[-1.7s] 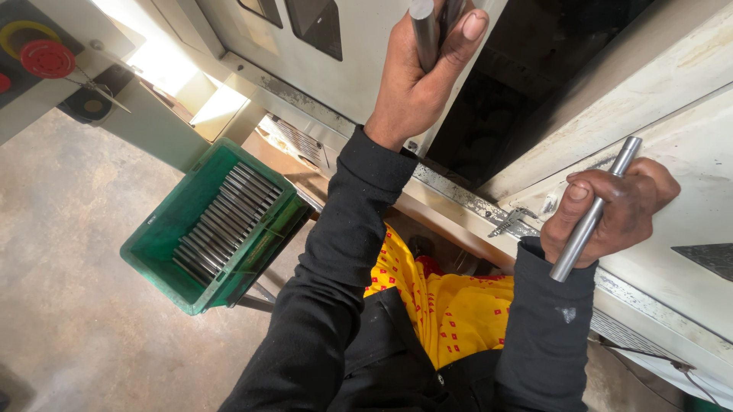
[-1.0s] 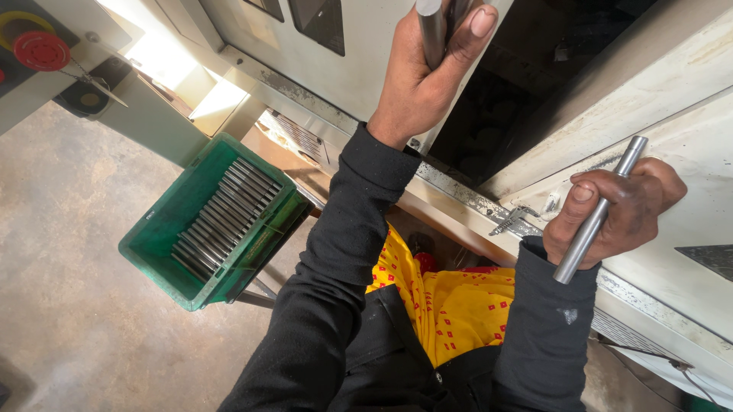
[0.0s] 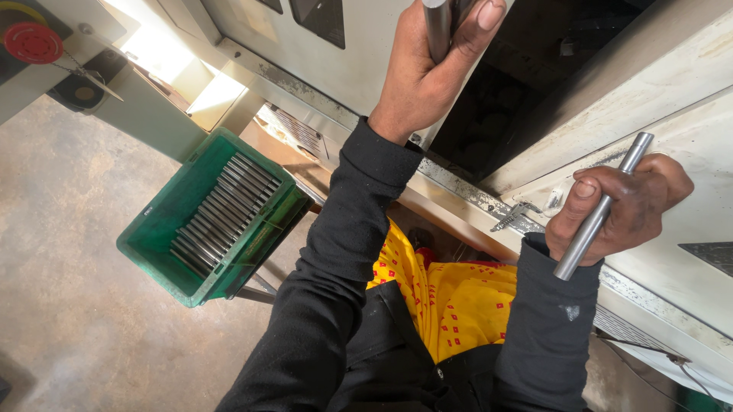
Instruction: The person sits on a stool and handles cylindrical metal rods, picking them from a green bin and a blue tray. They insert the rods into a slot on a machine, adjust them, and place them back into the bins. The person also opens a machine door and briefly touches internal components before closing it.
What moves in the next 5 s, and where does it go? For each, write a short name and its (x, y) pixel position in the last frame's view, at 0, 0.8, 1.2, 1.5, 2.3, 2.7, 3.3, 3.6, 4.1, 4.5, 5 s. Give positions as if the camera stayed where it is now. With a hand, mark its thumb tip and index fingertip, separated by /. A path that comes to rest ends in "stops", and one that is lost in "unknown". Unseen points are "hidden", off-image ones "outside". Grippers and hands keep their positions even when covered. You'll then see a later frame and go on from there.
plain steel rod: (438, 27) (442, 31) (444, 30) (454, 31) (249, 166) outside outside outside (216, 101) outside (373, 13)
plain steel rod: (604, 206) (601, 206) (597, 205) (589, 205) (575, 246) (547, 262) (568, 259) (557, 251) (534, 212) (533, 205) (540, 213)
white sliding machine door: (355, 47) (359, 49) (356, 50) (349, 50) (289, 59) (289, 59) (289, 59) (289, 59) (289, 59) (286, 44) (288, 52)
left hand: (485, 35)/(491, 29) (490, 34)/(491, 37) (492, 26)/(487, 39) (492, 30)/(490, 11) (263, 162)/(272, 119) outside outside outside (238, 93)/(260, 58) outside/(397, 7) (405, 13)/(413, 1)
right hand: (587, 179)/(584, 180) (587, 179)/(582, 183) (585, 180)/(578, 184) (584, 183)/(578, 188) (555, 207)/(550, 200) (552, 227)/(551, 211) (576, 223)/(581, 215) (561, 205)/(558, 205) (519, 185)/(515, 186) (523, 173)/(522, 184) (531, 188)/(529, 194)

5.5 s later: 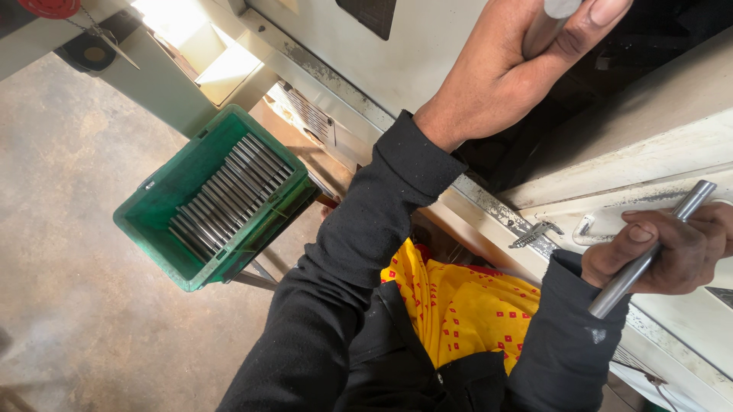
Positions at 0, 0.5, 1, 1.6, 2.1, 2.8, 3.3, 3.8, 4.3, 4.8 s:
plain steel rod: (547, 26) (546, 28) (545, 30) hidden hidden outside outside hidden hidden hidden
plain steel rod: (653, 250) (650, 251) (651, 253) (714, 275) outside (608, 272) (516, 185) (516, 183) (531, 95) outside
machined steel rod: hidden hidden hidden hidden hidden hidden outside outside (429, 84) (460, 68)
white sliding machine door: (412, 48) (411, 49) (412, 49) (372, 23) outside outside outside stops
white sliding machine door: (693, 300) (693, 300) (693, 300) outside outside hidden hidden hidden hidden hidden
left hand: (588, 30)/(599, 22) (587, 34)/(604, 12) (585, 39)/(603, 15) outside outside outside outside (504, 57)/(534, 53) (419, 97)/(431, 71) (442, 102)/(454, 67)
right hand: (649, 223)/(637, 228) (644, 230)/(635, 231) (643, 235)/(638, 229) (715, 240)/(675, 236) outside (642, 326)/(673, 311) (508, 179)/(522, 152) (507, 180)/(527, 163) (522, 98)/(540, 86) outside

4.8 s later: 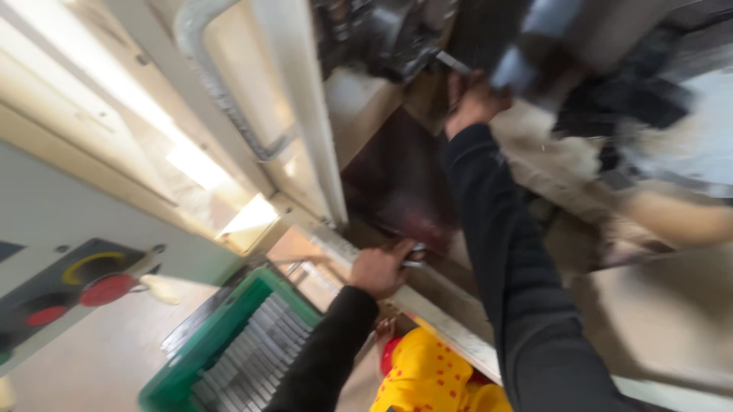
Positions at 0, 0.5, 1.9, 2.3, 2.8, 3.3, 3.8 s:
plain steel rod: (460, 68) (417, 50) hidden hidden hidden hidden hidden
machined steel rod: (415, 248) (413, 235) (388, 231) outside outside outside outside
left hand: (407, 269)/(412, 239) (409, 259)/(413, 229) (385, 239)/(389, 224) outside outside outside outside
right hand: (475, 78)/(504, 86) (434, 45)/(470, 39) (421, 257)/(427, 236) outside outside outside outside

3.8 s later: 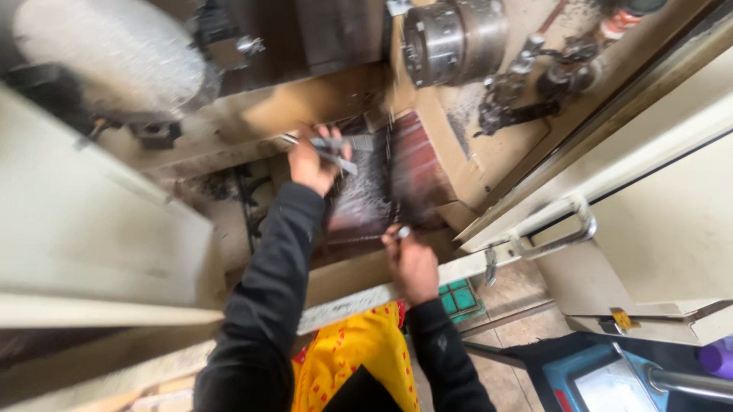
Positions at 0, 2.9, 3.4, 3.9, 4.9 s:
plain steel rod: (401, 237) hidden (395, 59) (389, 62) (389, 62)
machined steel rod: (325, 156) (317, 311) (321, 309) (321, 303) (328, 303)
machined steel rod: (321, 142) (313, 306) (317, 303) (315, 296) (324, 301)
left hand: (300, 127)/(316, 129) (318, 312)/(317, 291) (321, 318)/(320, 294) (322, 313)/(320, 290) (330, 312)/(328, 291)
right hand: (387, 239)/(394, 236) (348, 38)/(339, 40) (397, 53)/(386, 57) (278, 56)/(274, 50) unknown

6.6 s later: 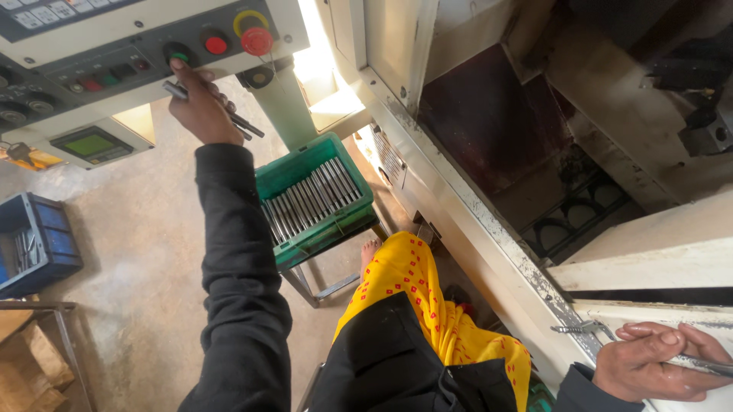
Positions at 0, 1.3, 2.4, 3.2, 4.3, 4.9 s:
machined steel rod: (210, 111) (483, 97) (482, 308) (508, 321) (320, 188) hidden
machined steel rod: (226, 112) (491, 93) (486, 308) (521, 323) (329, 186) hidden
white sliding machine door: (395, 46) (446, 85) (584, 202) stops
white sliding machine door: (676, 332) outside outside stops
left hand: (175, 60)/(209, 82) (518, 92)/(530, 72) (500, 267)/(508, 263) (505, 299)/(526, 312) (325, 184)/(326, 175) (324, 193)/(324, 191)
right hand: (678, 339)/(684, 328) (619, 299)/(646, 299) (503, 323)/(488, 321) (519, 335)/(493, 324) (523, 366)/(516, 348) (506, 364)/(502, 351)

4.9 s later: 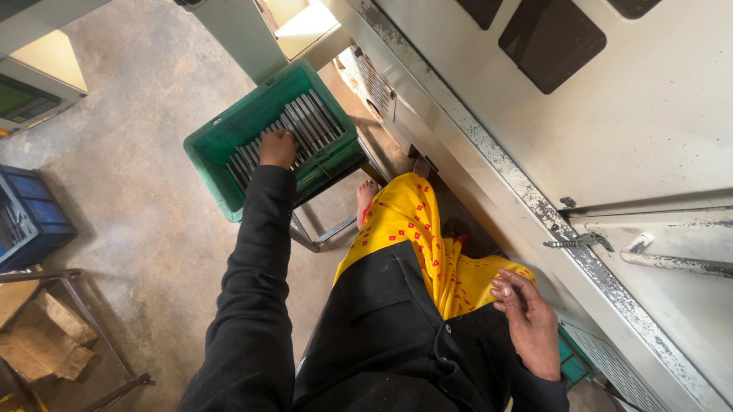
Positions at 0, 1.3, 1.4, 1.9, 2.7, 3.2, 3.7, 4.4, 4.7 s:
left hand: (292, 133)/(294, 131) (326, 115)/(321, 108) (328, 117)/(318, 106) (364, 139)/(335, 102) outside/(546, 409) (534, 408)/(537, 411) (521, 410)/outside (516, 383)/(518, 388) (516, 375)/(519, 380)
right hand: (504, 287)/(500, 274) (727, 358)/(729, 362) (719, 357)/(730, 369) (710, 362)/outside outside outside outside outside outside

